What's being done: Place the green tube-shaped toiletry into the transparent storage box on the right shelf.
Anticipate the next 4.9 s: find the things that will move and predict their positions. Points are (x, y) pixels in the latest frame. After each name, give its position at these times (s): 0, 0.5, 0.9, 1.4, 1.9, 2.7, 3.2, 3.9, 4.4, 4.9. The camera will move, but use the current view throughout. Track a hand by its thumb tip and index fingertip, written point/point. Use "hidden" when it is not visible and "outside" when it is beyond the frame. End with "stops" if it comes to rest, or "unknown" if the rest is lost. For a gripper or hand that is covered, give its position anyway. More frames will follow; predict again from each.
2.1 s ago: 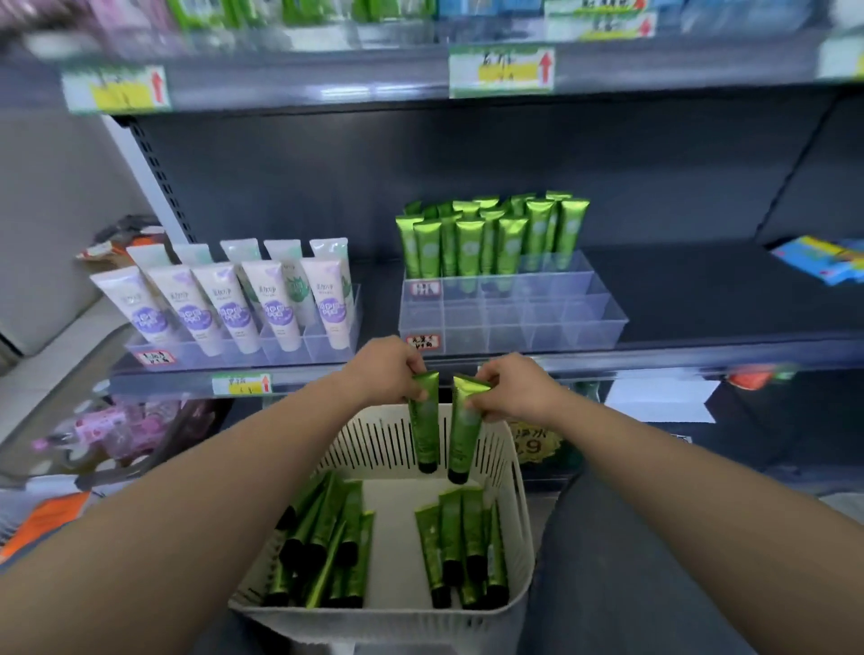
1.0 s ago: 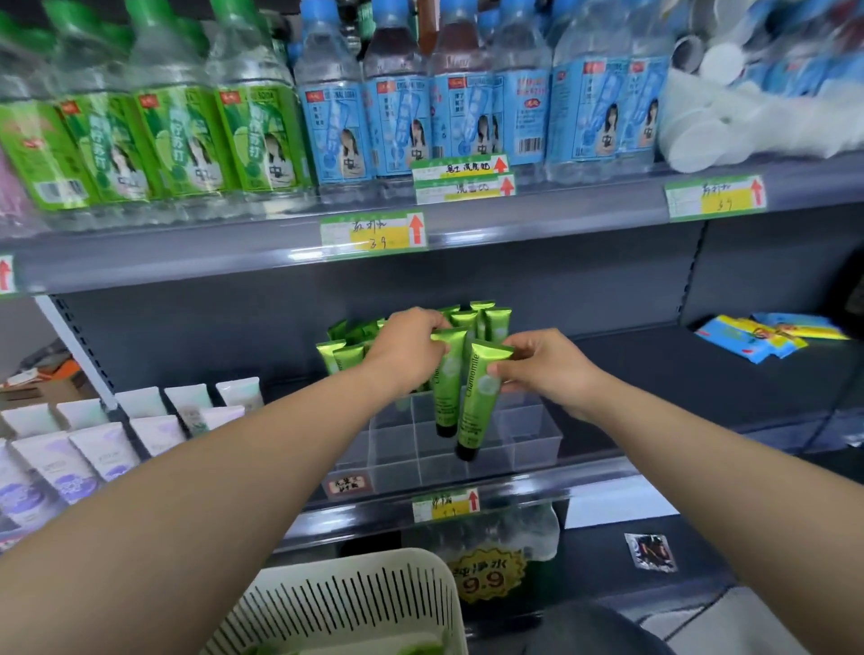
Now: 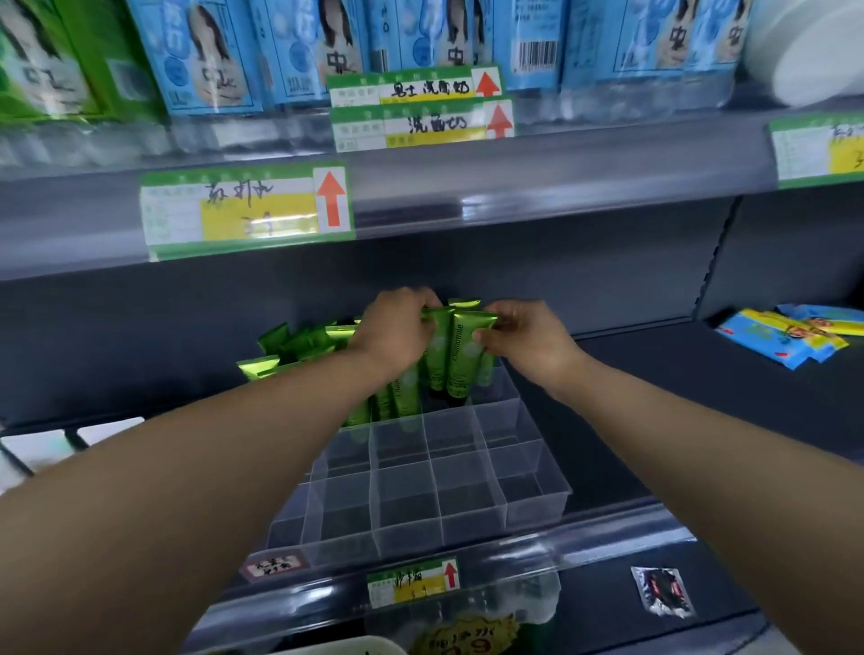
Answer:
green tube with black cap: (436, 351) (430, 375) (429, 378) (428, 382) (425, 371) stops
green tube with black cap: (464, 354) (455, 371) (452, 374) stops
left hand: (429, 319)/(438, 308) (428, 340)/(434, 322) (422, 340)/(430, 323) (417, 345)/(429, 318) (413, 379)/(418, 316) (281, 519)/(271, 409) outside/(160, 560) outside outside outside
right hand: (475, 335)/(468, 330) (460, 350)/(453, 339) (455, 351)/(453, 335) (461, 359)/(453, 324) (435, 384)/(438, 311) (298, 519)/(319, 404) outside/(234, 555) outside outside outside

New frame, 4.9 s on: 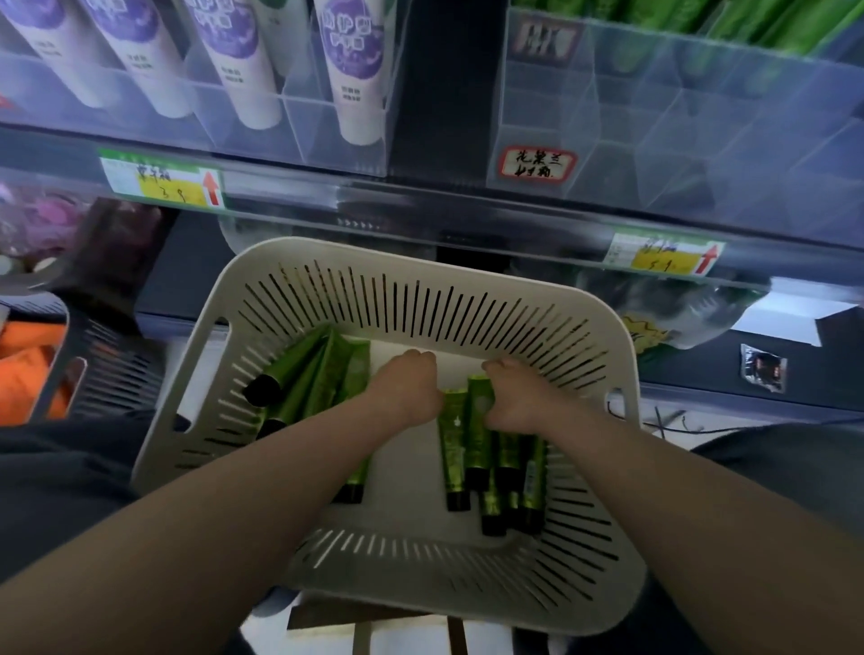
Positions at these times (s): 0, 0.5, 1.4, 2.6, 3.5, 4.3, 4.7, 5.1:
green tube with black cap: (454, 452) (449, 458) (412, 474) (424, 433) (790, 311) outside outside outside
green tube with black cap: (478, 432) (476, 433) (477, 442) (497, 445) (840, 354) outside outside outside
left hand: (440, 391)/(430, 365) (452, 400)/(445, 406) (453, 409)/(443, 413) (429, 375)/(449, 368) (710, 183)/(734, 188) outside outside outside
right hand: (481, 419)/(483, 360) (477, 414)/(478, 374) (484, 412)/(478, 364) (501, 413)/(509, 408) (821, 275)/(820, 264) outside outside outside

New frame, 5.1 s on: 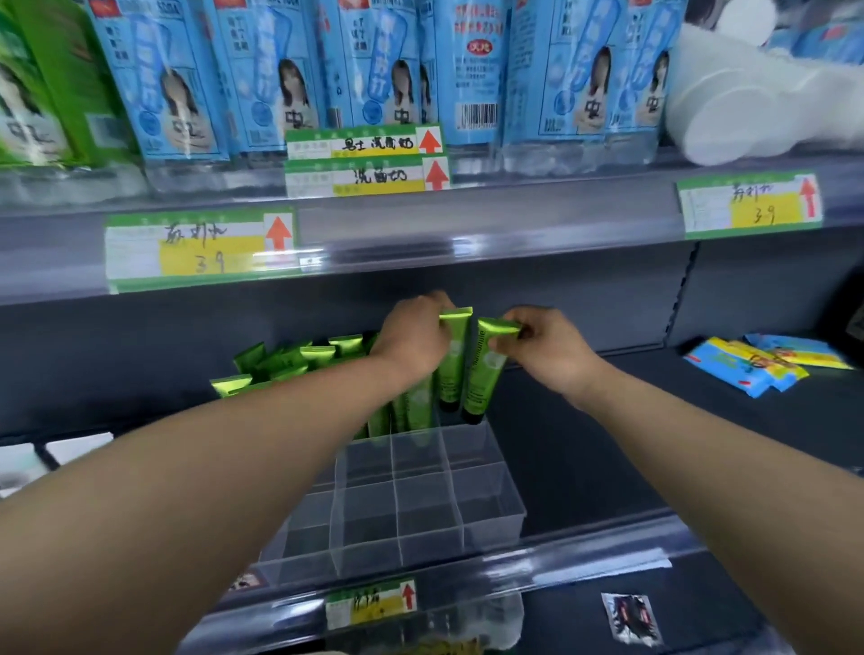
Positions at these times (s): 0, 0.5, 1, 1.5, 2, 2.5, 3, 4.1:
green tube with black cap: (452, 358) (449, 385) (448, 396) (437, 392) stops
green tube with black cap: (486, 370) (474, 384) (467, 391) stops
left hand: (437, 323)/(453, 313) (440, 354)/(450, 337) (428, 363)/(445, 346) (428, 379)/(442, 336) (400, 426)/(404, 348) (302, 530)/(294, 416) outside/(133, 571) outside
right hand: (490, 340)/(496, 344) (485, 354)/(470, 359) (481, 368)/(465, 355) (462, 388)/(464, 343) (414, 414)/(432, 338) (299, 538)/(331, 415) outside/(208, 583) outside

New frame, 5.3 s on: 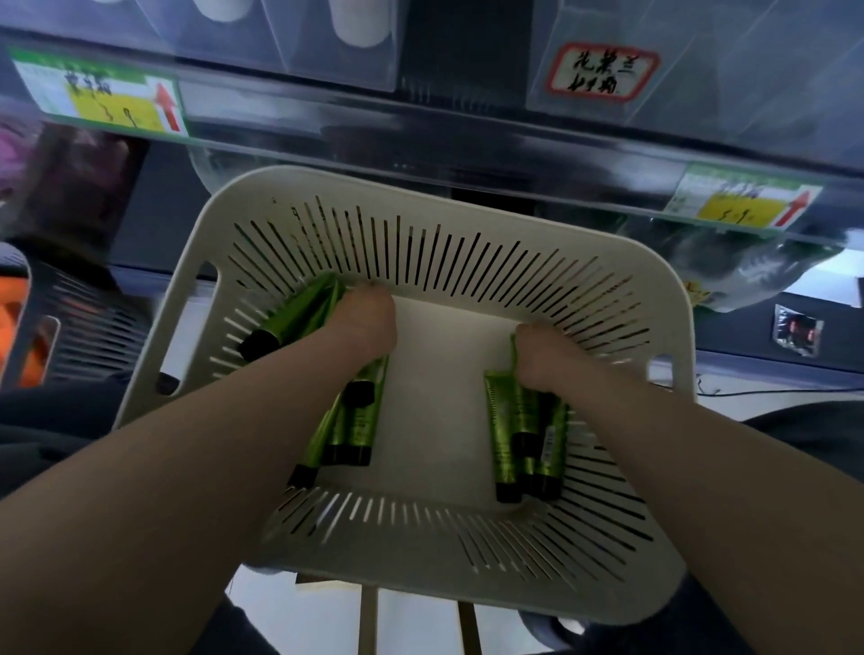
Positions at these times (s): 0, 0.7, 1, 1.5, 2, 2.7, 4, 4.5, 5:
green tube with black cap: (365, 375) (364, 373) (373, 374) (370, 400) (370, 402) (396, 406) (582, 261) outside outside
green tube with black cap: (525, 409) (524, 415) (523, 415) (524, 419) (522, 420) (519, 417) (719, 314) outside outside
left hand: (378, 318)/(372, 302) (379, 324)/(373, 299) (371, 335)/(363, 321) (381, 364)/(367, 329) (396, 348)/(392, 323) (395, 360)/(401, 340) (663, 83)/(691, 73) unknown
right hand: (524, 370)/(522, 351) (520, 372)/(521, 335) (516, 372)/(518, 334) (517, 383)/(521, 336) (508, 384)/(516, 327) (510, 381)/(508, 345) (798, 163)/(758, 131) unknown

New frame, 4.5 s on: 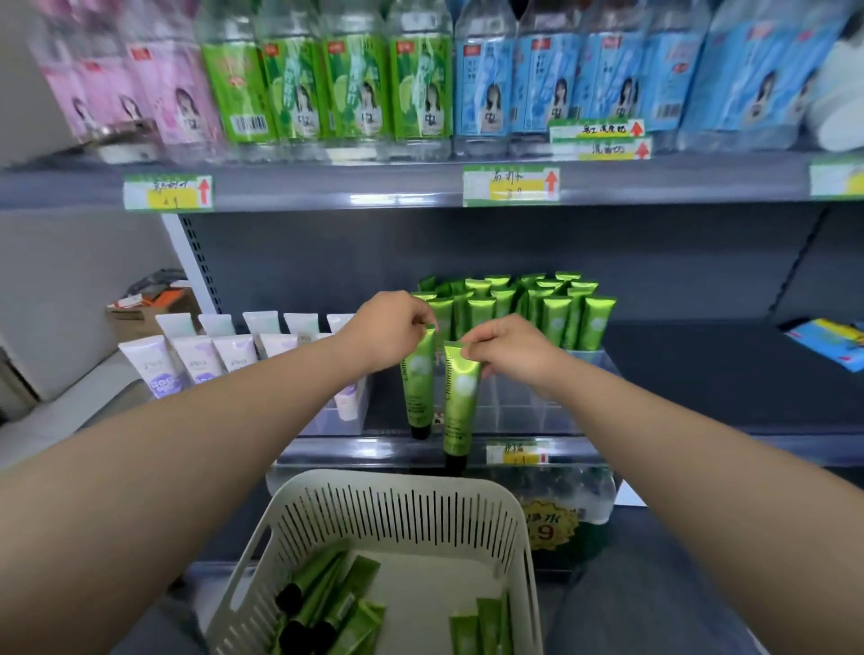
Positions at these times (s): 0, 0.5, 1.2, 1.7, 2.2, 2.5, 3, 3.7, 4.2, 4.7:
green tube with black cap: (419, 382) (421, 321) (424, 338) stops
green tube with black cap: (459, 406) (451, 331) (446, 340) stops
left hand: (416, 320)/(433, 322) (414, 271)/(430, 272) (421, 297)/(433, 297) (419, 305)/(435, 299) (418, 326)/(425, 292) (420, 338)/(420, 288) (399, 409)/(392, 338) (383, 548)/(385, 472) (366, 589)/(367, 530) (363, 578)/(361, 567)
right hand: (461, 350)/(454, 347) (456, 285)/(449, 285) (446, 307)/(441, 303) (444, 317)/(435, 307) (432, 334)/(430, 294) (423, 343)/(423, 288) (394, 415)/(401, 341) (417, 553)/(426, 474) (448, 603)/(446, 564) (465, 612)/(463, 585)

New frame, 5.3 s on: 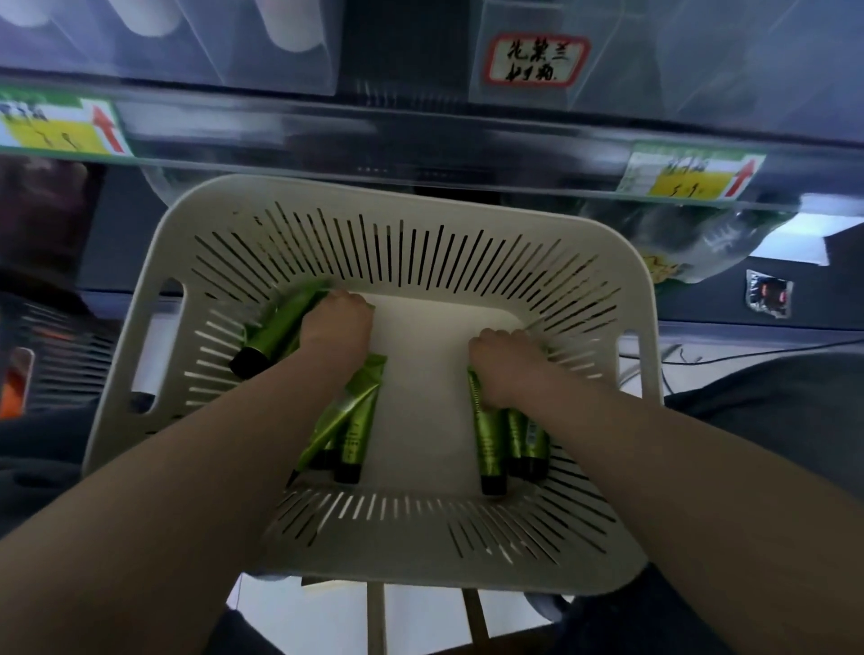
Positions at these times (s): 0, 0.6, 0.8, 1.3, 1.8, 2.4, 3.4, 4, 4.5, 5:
green tube with black cap: (337, 354) (334, 351) (334, 345) (352, 353) (379, 346) (607, 224) hidden outside outside outside
green tube with black cap: (487, 432) (485, 436) (485, 437) (486, 407) (529, 374) (809, 278) outside outside outside outside
left hand: (350, 328)/(348, 312) (354, 324)/(349, 316) (353, 325)/(351, 322) (368, 338)/(382, 328) (398, 303)/(404, 283) (595, 139)/(649, 57) unknown
right hand: (485, 394)/(477, 357) (477, 397)/(477, 364) (479, 396)/(478, 369) (486, 375)/(483, 364) (521, 322)/(516, 309) (798, 129)/(790, 112) unknown

